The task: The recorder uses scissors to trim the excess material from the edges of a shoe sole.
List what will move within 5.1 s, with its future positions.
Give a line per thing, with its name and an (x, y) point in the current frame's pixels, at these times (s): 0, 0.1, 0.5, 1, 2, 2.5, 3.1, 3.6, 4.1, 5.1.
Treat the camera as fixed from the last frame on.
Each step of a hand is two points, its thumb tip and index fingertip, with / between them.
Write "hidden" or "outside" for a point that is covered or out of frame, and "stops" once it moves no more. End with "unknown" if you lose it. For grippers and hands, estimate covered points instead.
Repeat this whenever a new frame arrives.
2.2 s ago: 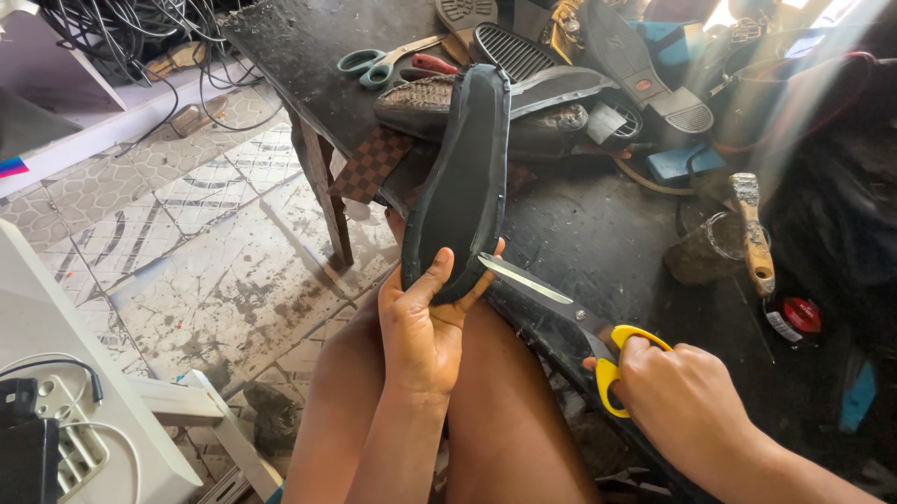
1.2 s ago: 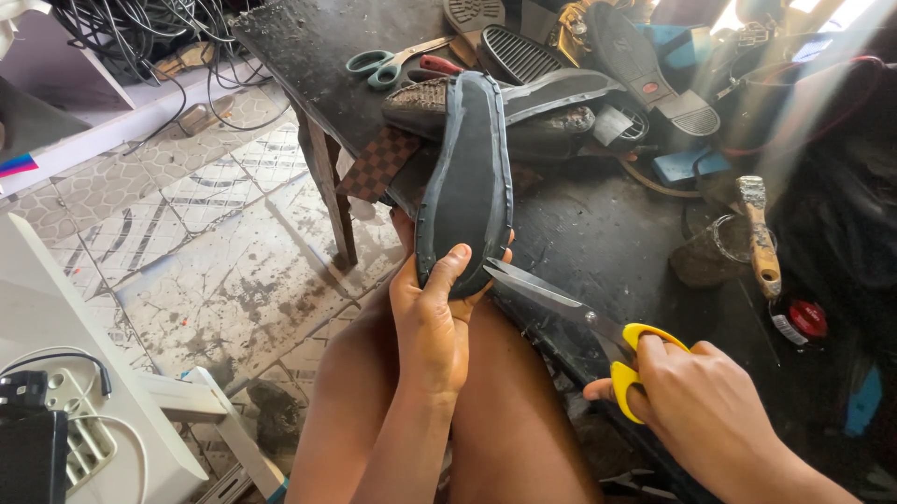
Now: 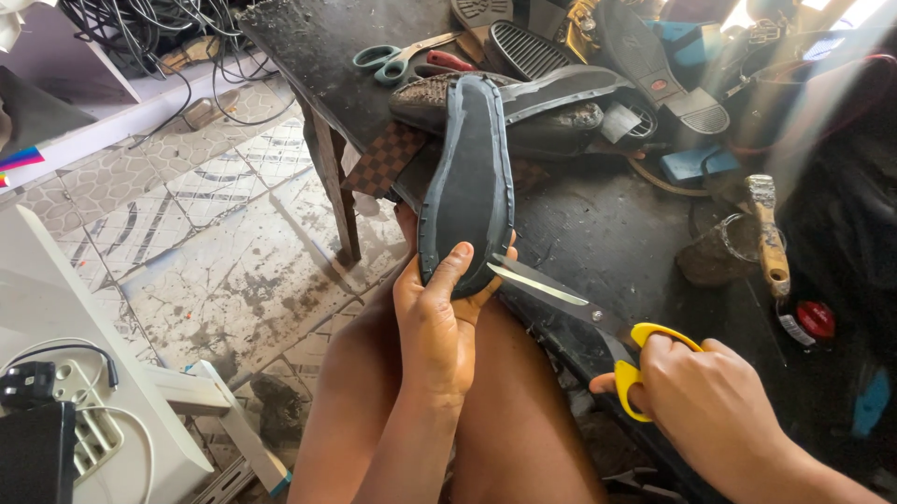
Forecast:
black shoe insole with folded edges: (469, 188) (470, 187) (466, 193) (465, 184) (498, 190) (503, 191) (514, 192) (525, 195) (558, 209) (570, 248)
yellow-handled scissors: (598, 316) (596, 316) (594, 313) (604, 309) (620, 305) (622, 304) (642, 283) (647, 290) (664, 189) (665, 188)
left hand: (464, 246)/(482, 227) (462, 246)/(477, 224) (455, 246)/(469, 221) (454, 238)/(470, 215) (469, 254)/(487, 232) (468, 253)/(488, 237) (477, 255)/(497, 239) (479, 267)/(498, 253) (535, 271)/(537, 257) (552, 266)/(562, 259)
right hand: (632, 384)/(666, 376) (638, 383)/(666, 375) (618, 369)/(658, 371) (619, 378)/(636, 397) (645, 374)/(683, 379) (663, 375)/(685, 367) (663, 358)/(683, 358) (672, 362)/(697, 348) (595, 246)/(582, 233) (615, 235)/(607, 241)

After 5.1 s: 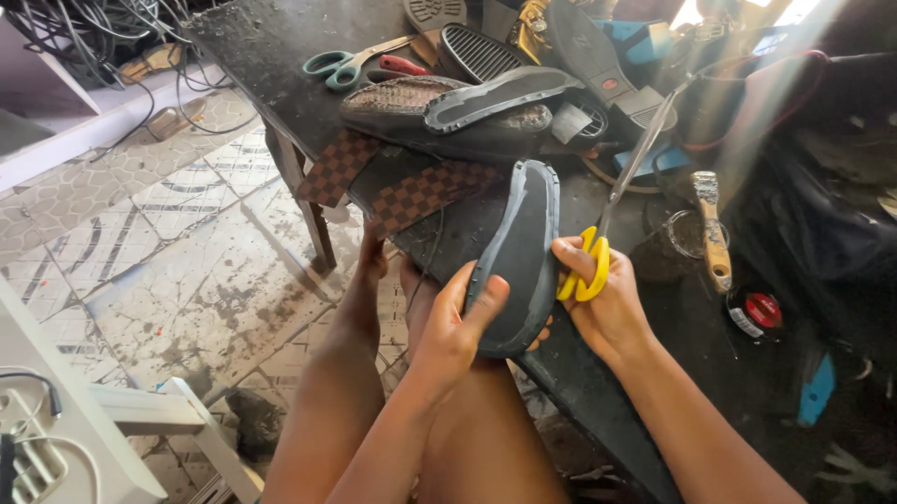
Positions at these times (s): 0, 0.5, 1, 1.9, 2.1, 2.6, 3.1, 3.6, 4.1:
black shoe insole with folded edges: (521, 259) (529, 258) (524, 269) (466, 245) (419, 233) (482, 305) (479, 309) (448, 297) (445, 309)
yellow-handled scissors: (615, 195) (627, 201) (616, 201) (614, 196) (612, 205) (639, 196) (605, 184) (605, 303) (549, 318)
left hand: (498, 280)/(514, 271) (485, 280)/(487, 313) (489, 285)/(498, 318) (469, 260)/(493, 285) (450, 249)/(475, 248) (434, 254)/(496, 239) (447, 257)/(505, 249) (440, 271)/(457, 239) (464, 288)/(448, 245)
right hand: (568, 244)/(560, 250) (566, 248)/(563, 253) (560, 255)/(557, 258) (560, 251)/(545, 257) (559, 254)/(537, 256) (572, 251)/(569, 241) (554, 251)/(551, 244) (611, 369)/(618, 355) (584, 390)/(606, 358)

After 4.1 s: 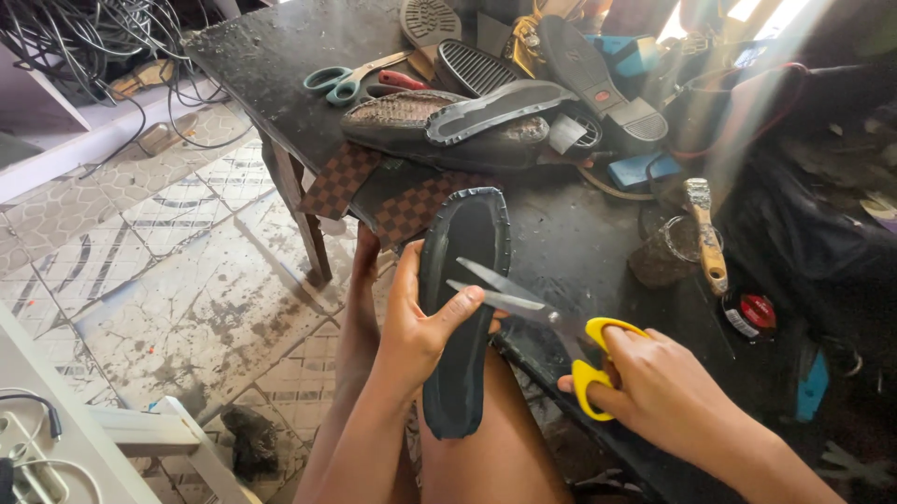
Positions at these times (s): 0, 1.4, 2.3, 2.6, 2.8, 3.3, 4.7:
black shoe insole with folded edges: (460, 308) (457, 328) (445, 340) (434, 355) (436, 369) (452, 368) (474, 464)
yellow-handled scissors: (554, 318) (599, 311) (617, 323) (612, 332) (620, 335) (662, 344) (674, 382)
left hand: (479, 288)/(460, 247) (464, 287)/(465, 241) (451, 311)/(458, 251) (437, 327)/(450, 264) (440, 339)/(453, 271) (460, 347)/(464, 260) (467, 485)/(489, 336)
right hand: (590, 386)/(609, 355) (620, 385)/(641, 331) (659, 393)/(695, 373) (658, 400)/(697, 385) (661, 409)/(710, 389) (696, 436)/(696, 415) (759, 462)/(777, 443)

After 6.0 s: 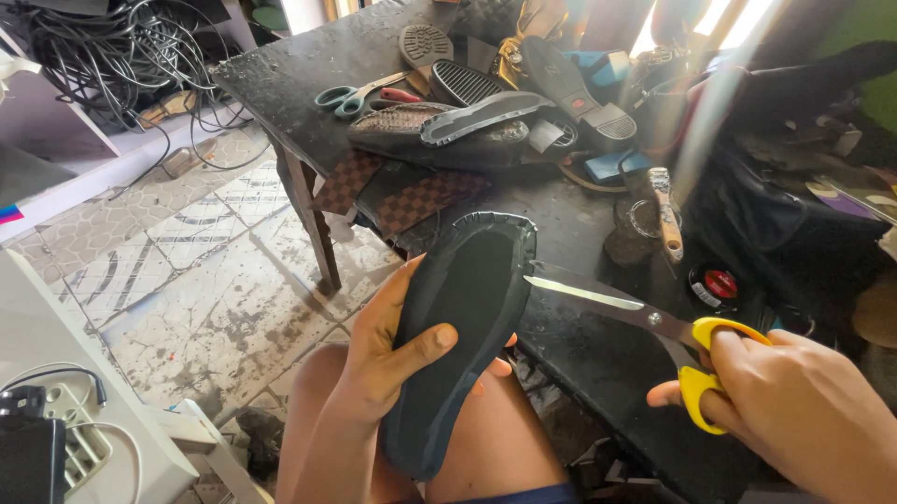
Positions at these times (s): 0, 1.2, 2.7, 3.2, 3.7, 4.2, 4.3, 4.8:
black shoe insole with folded edges: (453, 336) (450, 335) (463, 337) (474, 318) (494, 335) (505, 337) (505, 337) (519, 353)
yellow-handled scissors: (655, 319) (625, 338) (632, 338) (625, 229) (560, 216) (558, 216) (560, 217) (590, 203)
left hand: (450, 325)/(467, 255) (457, 309)/(454, 239) (467, 314)/(472, 256) (476, 290)/(472, 244) (467, 281)/(461, 317) (473, 275)/(464, 311) (474, 274)/(463, 311) (493, 290)/(482, 326)
right hand: (692, 388)/(734, 380) (676, 394)/(708, 383) (674, 395)/(713, 393) (593, 299)/(578, 308) (528, 279)/(530, 287) (533, 282)/(532, 280) (531, 285)/(534, 286) (561, 247)/(543, 263)

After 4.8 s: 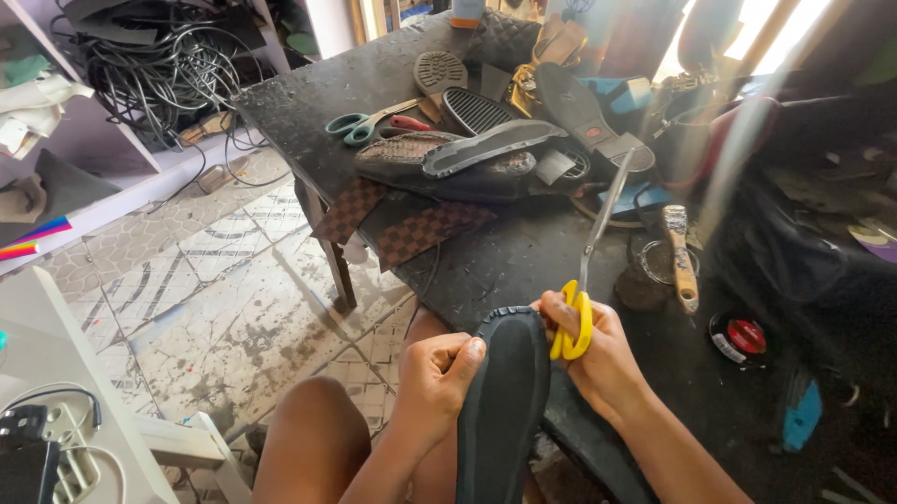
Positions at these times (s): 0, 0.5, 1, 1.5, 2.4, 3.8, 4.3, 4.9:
black shoe insole with folded edges: (502, 413) (508, 416) (486, 417) (495, 369) (434, 306) (430, 216) (387, 226) (357, 234)
yellow-handled scissors: (587, 251) (592, 250) (570, 255) (583, 251) (534, 279) (513, 298) (473, 301) (501, 323)
left hand: (478, 340)/(464, 380) (489, 343)/(478, 382) (490, 343)/(488, 364) (438, 311)/(447, 325) (465, 332)/(438, 288) (496, 300)/(456, 258) (461, 278)/(432, 253) (325, 244)/(381, 242)
right hand: (553, 297)/(535, 313) (541, 310)/(529, 312) (530, 320)/(526, 329) (560, 298)/(525, 322) (526, 341)/(517, 353) (504, 366)/(541, 353) (501, 361)/(512, 319) (543, 375)/(543, 328)

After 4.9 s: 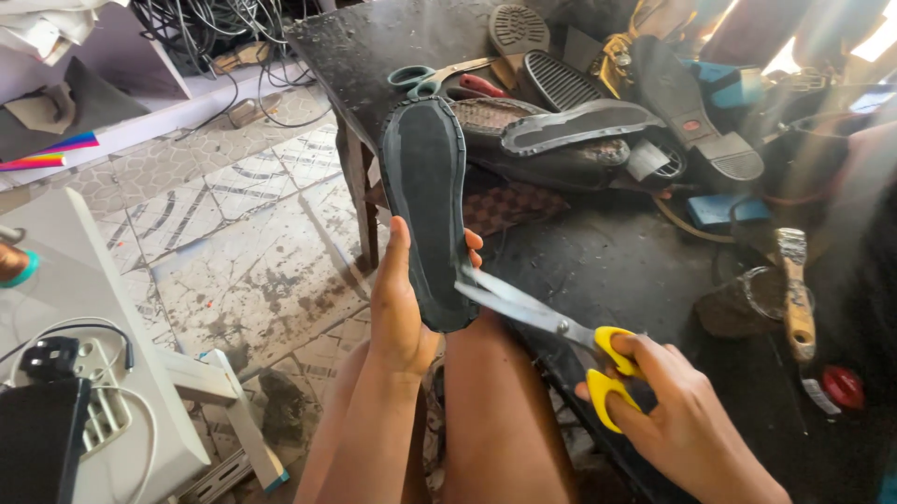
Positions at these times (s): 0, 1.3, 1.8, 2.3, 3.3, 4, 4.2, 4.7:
black shoe insole with folded edges: (429, 213) (445, 231) (467, 238) (458, 236) (456, 235) (452, 231) (452, 230) (464, 232)
yellow-handled scissors: (563, 328) (616, 376) (613, 391) (603, 389) (601, 400) (626, 385) (629, 389) (645, 396)
left hand: (392, 219)/(453, 224) (403, 225)/(466, 245) (424, 230)/(488, 253) (409, 234)/(475, 244) (410, 232)/(478, 247) (405, 232)/(477, 253) (406, 233)/(476, 256) (416, 235)/(486, 261)
right hand: (606, 391)/(613, 341) (673, 460)/(687, 410) (664, 483)/(698, 457) (660, 482)/(701, 453) (631, 483)/(641, 477) (694, 468)/(721, 449) (704, 469)/(733, 455) (710, 472)/(757, 466)

